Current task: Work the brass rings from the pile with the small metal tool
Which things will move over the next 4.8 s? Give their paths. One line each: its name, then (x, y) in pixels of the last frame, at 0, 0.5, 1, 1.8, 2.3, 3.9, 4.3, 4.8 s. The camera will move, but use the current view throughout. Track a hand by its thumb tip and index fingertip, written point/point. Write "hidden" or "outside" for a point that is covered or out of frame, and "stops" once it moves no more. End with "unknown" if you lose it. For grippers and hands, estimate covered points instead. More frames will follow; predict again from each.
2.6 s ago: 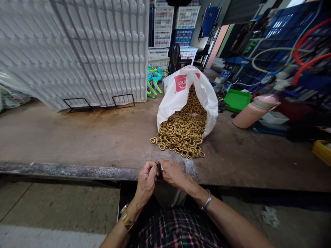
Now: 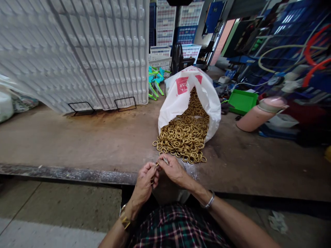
small metal cutting tool: (165, 161) (161, 168) (161, 167) (150, 144) (153, 145) (165, 164) (166, 166) (173, 172)
handful of brass rings: (153, 180) (152, 181) (149, 180) (143, 178) (142, 178) hidden hidden hidden
brass ring: hidden (162, 154) (162, 154) hidden hidden hidden (159, 175) (166, 179)
left hand: (156, 165)/(157, 170) (157, 165)/(156, 169) (157, 163)/(156, 169) (146, 166)/(147, 165) (142, 163)/(144, 167) (157, 175)/(161, 177) (159, 174)/(160, 179) (165, 179)/(166, 183)
right hand: (159, 160)/(158, 166) (165, 170)/(160, 168) (165, 168)/(160, 166) (156, 142)/(154, 143) (156, 143)/(155, 143) (158, 167)/(164, 173) (160, 168)/(162, 175) (166, 171)/(168, 180)

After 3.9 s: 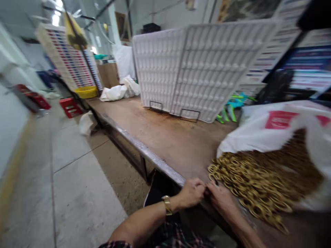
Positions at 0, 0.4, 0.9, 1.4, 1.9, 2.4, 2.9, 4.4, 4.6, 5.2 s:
small metal cutting tool: (216, 184) (217, 187) (225, 198) (229, 199) (209, 199) (208, 198) (206, 196) (223, 190) stops
brass ring: hidden (210, 187) (219, 195) (220, 194) (217, 192) (216, 192) (214, 191) (213, 188) stops
left hand: (204, 186)/(208, 192) (209, 187)/(206, 192) (216, 195)/(212, 200) (214, 194)/(213, 200) (212, 192)/(208, 196) (212, 193)/(210, 196) (209, 191)/(206, 197) (210, 189)/(211, 191) (213, 190)/(210, 193) (210, 188)/(209, 194)
right hand: (206, 181)/(211, 192) (209, 183)/(209, 192) (217, 190)/(216, 200) (218, 190)/(215, 198) (215, 204)/(208, 196) (213, 202)/(207, 196) (212, 200)/(208, 194) (214, 187)/(211, 191) (211, 186)/(210, 192) (212, 186)/(209, 193)

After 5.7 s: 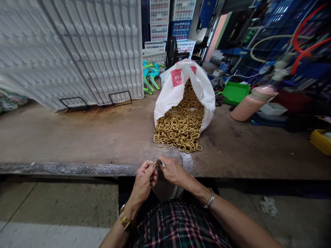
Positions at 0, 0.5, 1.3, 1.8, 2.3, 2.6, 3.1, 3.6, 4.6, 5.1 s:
small metal cutting tool: (162, 164) (159, 168) (161, 144) (164, 157) (164, 157) (165, 156) (164, 158) (164, 157) (158, 167) (157, 165)
brass ring: (161, 144) (161, 144) (158, 153) (155, 160) (155, 162) stops
right hand: (163, 166)/(157, 165) (164, 169)/(159, 166) (164, 145)/(163, 142) (160, 158)/(156, 158) (157, 157)/(159, 168) (157, 159)/(158, 164) (157, 159)/(157, 163) (157, 158)/(157, 163) (162, 167)/(157, 165) (164, 163)/(160, 161)

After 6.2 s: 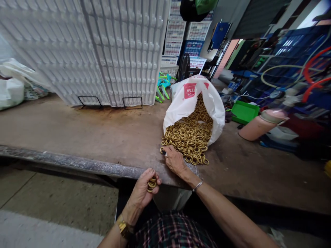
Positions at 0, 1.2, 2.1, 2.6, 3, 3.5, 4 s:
small metal cutting tool: (164, 153) hidden (174, 160) (171, 163) (173, 163) (170, 161) (171, 158)
handful of brass rings: (152, 184) hidden hidden hidden hidden (154, 171) (155, 173)
brass ring: hidden (168, 162) (165, 164) (164, 164) (164, 164) (161, 162) (162, 162)
left hand: (155, 170)/(153, 175) (170, 162)/(168, 167) (166, 164)/(166, 169) (165, 164)/(165, 169) (166, 164)/(165, 169) (158, 158)/(157, 163) (161, 161)/(157, 163)

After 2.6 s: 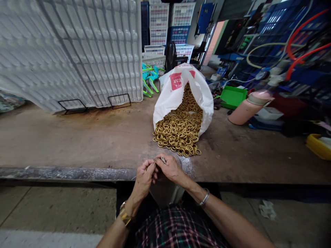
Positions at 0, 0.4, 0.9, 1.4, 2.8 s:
left hand: (156, 162)/(157, 167) (156, 162)/(157, 167) (147, 157)/(148, 162) (151, 160)/(148, 163) (151, 164)/(150, 164)

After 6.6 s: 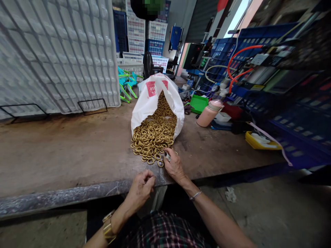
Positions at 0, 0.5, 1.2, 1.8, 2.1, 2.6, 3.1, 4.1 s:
small metal cutting tool: (167, 156) (162, 164) (157, 173) (154, 168) (152, 168) (150, 169) (144, 176) (162, 155)
brass ring: (160, 163) (155, 167) (147, 173) (146, 174) (144, 173) (142, 176) (141, 175) hidden
left hand: (156, 177)/(155, 181) (152, 175)/(151, 177) (146, 174)/(147, 181) (146, 176)/(148, 180) (146, 174)/(147, 180) (142, 176)/(143, 180) (141, 176)/(142, 180) (141, 177)/(143, 173)
right hand: (167, 158)/(163, 150) (160, 167)/(160, 161) (150, 171)/(149, 176) (147, 169)/(148, 176) (146, 169)/(147, 177) (144, 169)/(145, 177) (147, 180)/(142, 180) (163, 157)/(161, 155)

